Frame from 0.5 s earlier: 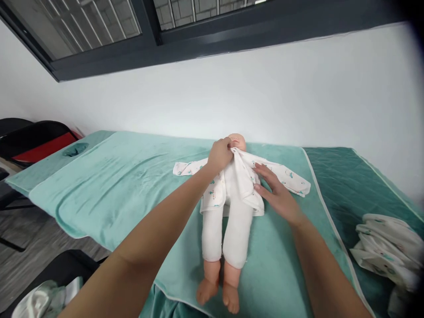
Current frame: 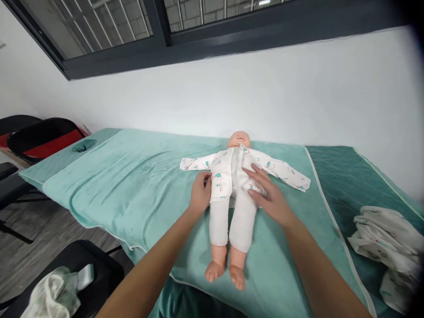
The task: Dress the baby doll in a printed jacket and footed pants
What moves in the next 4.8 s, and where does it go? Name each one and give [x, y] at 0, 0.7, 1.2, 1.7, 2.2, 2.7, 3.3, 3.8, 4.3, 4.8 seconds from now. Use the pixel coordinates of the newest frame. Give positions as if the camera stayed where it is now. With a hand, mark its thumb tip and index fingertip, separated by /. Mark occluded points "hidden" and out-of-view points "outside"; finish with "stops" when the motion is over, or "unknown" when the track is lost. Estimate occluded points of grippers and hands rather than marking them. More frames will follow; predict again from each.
left hand: [211, 177]/[214, 175] [212, 208]/[214, 196] [201, 202]/[206, 196] [212, 199]/[216, 194] [210, 179]/[215, 180] [212, 167]/[218, 162] [209, 169]/[212, 167] [194, 171]/[195, 159] [185, 171]/[182, 158] [187, 168]/[184, 163]
right hand: [248, 190]/[243, 173] [260, 202]/[261, 197] [273, 219]/[273, 213] [254, 205]/[249, 185] [252, 178]/[249, 170] [239, 149]/[240, 154] [303, 175]/[312, 175] [315, 171]/[316, 170] [275, 179]/[278, 165] [272, 182]/[279, 170]

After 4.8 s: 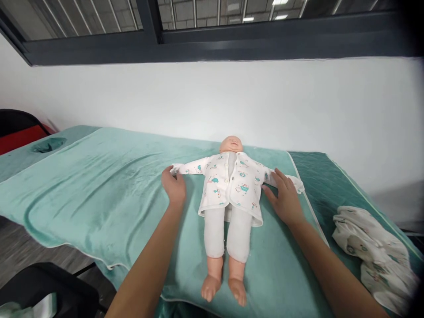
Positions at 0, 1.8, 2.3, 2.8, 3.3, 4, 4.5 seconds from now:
white printed baby jacket: [231, 182] [236, 161] stops
white printed baby pants: [372, 250] hidden [304, 283] hidden hidden hidden [267, 282]
left hand: [179, 173]/[176, 167] [221, 205]/[227, 195] [280, 210]/[268, 187] [231, 132]/[219, 154] [256, 155]/[255, 159] [283, 234]/[267, 214] [276, 226]/[267, 193]

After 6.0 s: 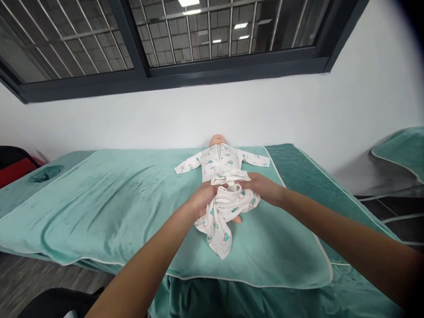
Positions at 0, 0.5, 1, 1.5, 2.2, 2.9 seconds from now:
white printed baby pants: [224, 208] [227, 222] [228, 223] [227, 213] [232, 211] [229, 197]
right hand: [236, 186]/[230, 182] [235, 210]/[232, 211] [238, 203]/[234, 197] [244, 198]/[239, 189] [245, 190]/[242, 185] [246, 188]/[245, 181]

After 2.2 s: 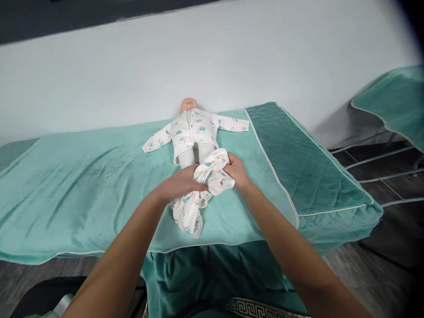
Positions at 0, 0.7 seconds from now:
white printed baby pants: [201, 188] [200, 173]
left hand: [209, 186]/[211, 175] [194, 159]/[196, 156]

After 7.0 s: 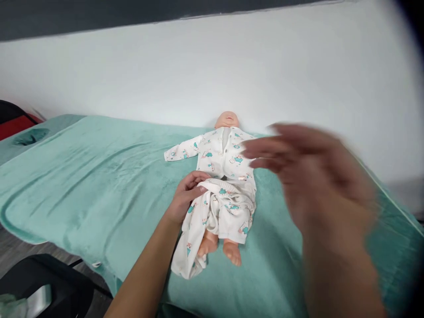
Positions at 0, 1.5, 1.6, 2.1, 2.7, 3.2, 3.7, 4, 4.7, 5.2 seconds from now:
white printed baby pants: [216, 215] [214, 221] [214, 219] [220, 236] [221, 253] [220, 256] [220, 245] [218, 239] [212, 215] [212, 214]
left hand: [207, 188]/[208, 178] [200, 184]/[205, 183] [201, 185]/[207, 183] [203, 218]/[208, 213] [193, 274]/[200, 263] [190, 265]/[196, 266] [199, 237]/[203, 239] [196, 223]/[199, 221] [195, 192]/[197, 188] [197, 190]/[200, 187]

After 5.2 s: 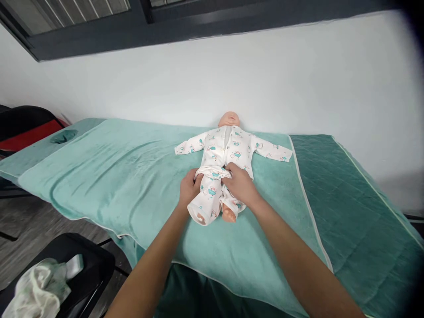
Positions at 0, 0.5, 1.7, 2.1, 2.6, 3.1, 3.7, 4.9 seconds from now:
left hand: [201, 174]/[203, 173] [202, 176]/[204, 177] [201, 204]/[201, 208] [201, 200]/[200, 204] [200, 190]/[199, 189] [199, 190]/[197, 191] [206, 166]/[204, 162] [178, 163]/[179, 166]
right hand: [226, 177]/[224, 173] [216, 196]/[221, 188] [216, 195]/[220, 187] [219, 196]/[222, 190] [221, 191]/[221, 189] [217, 187]/[224, 188] [234, 171]/[238, 164] [285, 175]/[296, 170]

